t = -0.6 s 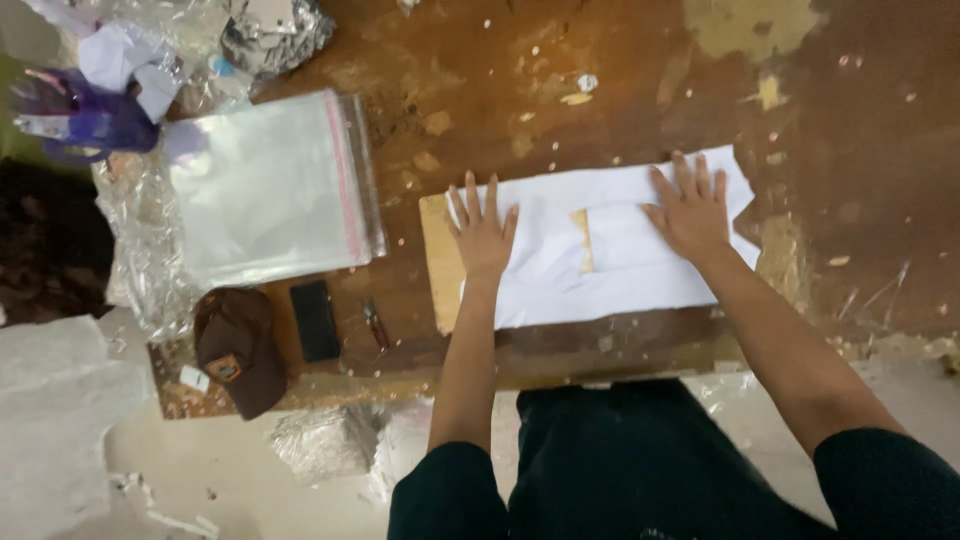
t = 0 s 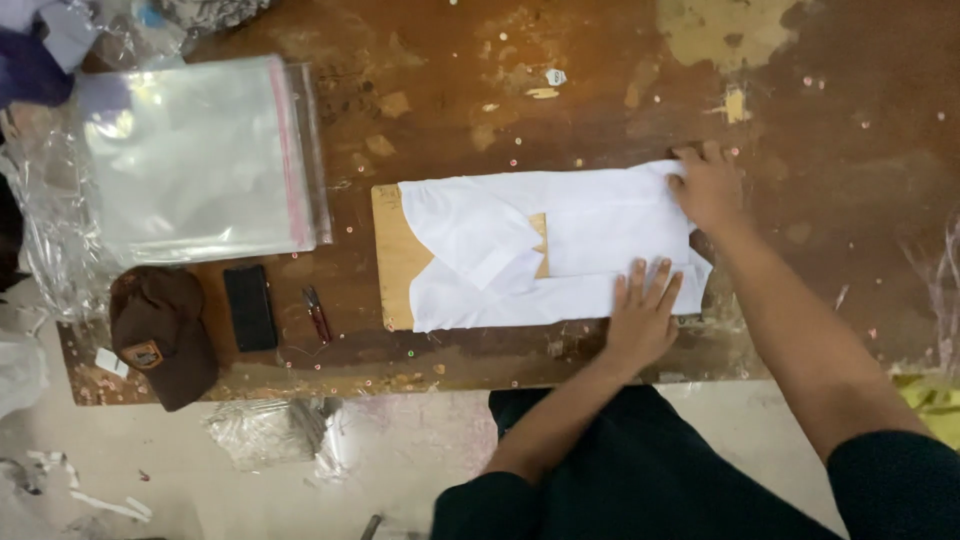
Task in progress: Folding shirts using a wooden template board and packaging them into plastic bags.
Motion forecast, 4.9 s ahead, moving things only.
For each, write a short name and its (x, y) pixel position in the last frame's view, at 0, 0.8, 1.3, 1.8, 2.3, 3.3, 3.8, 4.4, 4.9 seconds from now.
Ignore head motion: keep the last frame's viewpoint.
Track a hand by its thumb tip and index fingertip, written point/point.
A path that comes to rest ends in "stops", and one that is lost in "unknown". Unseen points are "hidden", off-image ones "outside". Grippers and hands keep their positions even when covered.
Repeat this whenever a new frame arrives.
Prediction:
white shirt: (555, 249) (462, 258) (458, 266) (476, 259) (484, 255) (497, 253) (490, 253) (488, 249) (509, 290)
wooden template board: (394, 256) (394, 256) (393, 245) (582, 285) (586, 282) (578, 322) (751, 287) (741, 109) (741, 109)
left hand: (672, 318)/(676, 269) (413, 327)/(431, 306) (403, 323)/(396, 332) (446, 361)/(448, 348) (452, 335)/(444, 329) (468, 245)/(453, 215) (487, 279)/(470, 246) (488, 317)/(457, 323) (474, 346)/(444, 313)
right hand: (674, 177)/(679, 152) (413, 207)/(407, 191) (449, 204)/(454, 185) (564, 235)/(546, 228) (561, 245)/(574, 237) (585, 354)/(583, 354) (788, 373)/(782, 352) (530, 219)/(553, 199) (548, 292)/(571, 252)

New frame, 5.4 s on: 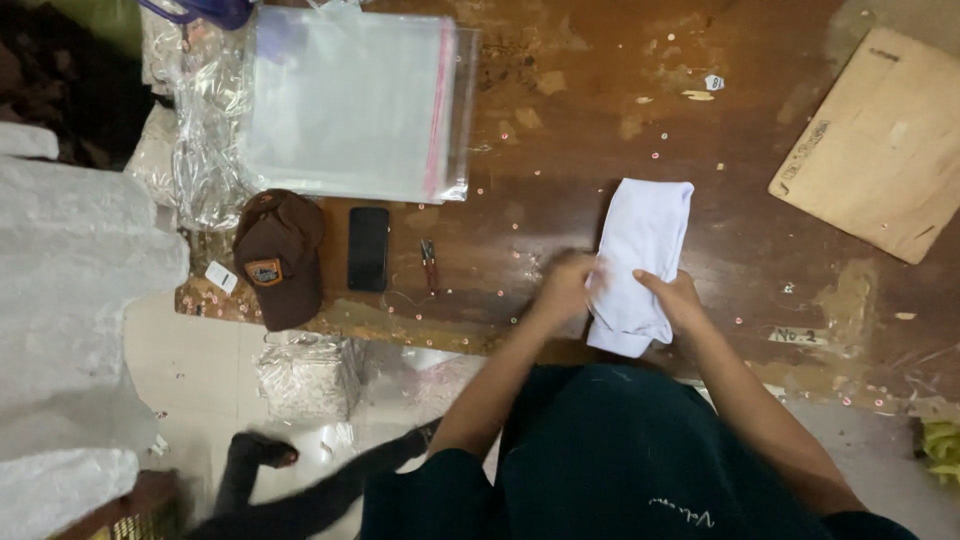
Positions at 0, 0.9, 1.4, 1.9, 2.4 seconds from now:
white shirt: (641, 266) (625, 240) (674, 271) (744, 308) (695, 343)
clear plastic bag: hidden (350, 82) (533, 222) (545, 231) (623, 223)
left hand: (602, 279)/(604, 269) (404, 132)/(409, 135) (591, 306)/(585, 297) (638, 290)/(635, 256) (662, 285)/(685, 284)
right hand: (626, 273)/(644, 276) (616, 245)/(635, 254) (670, 277)/(682, 291) (735, 320)/(750, 330) (703, 353)/(700, 350)

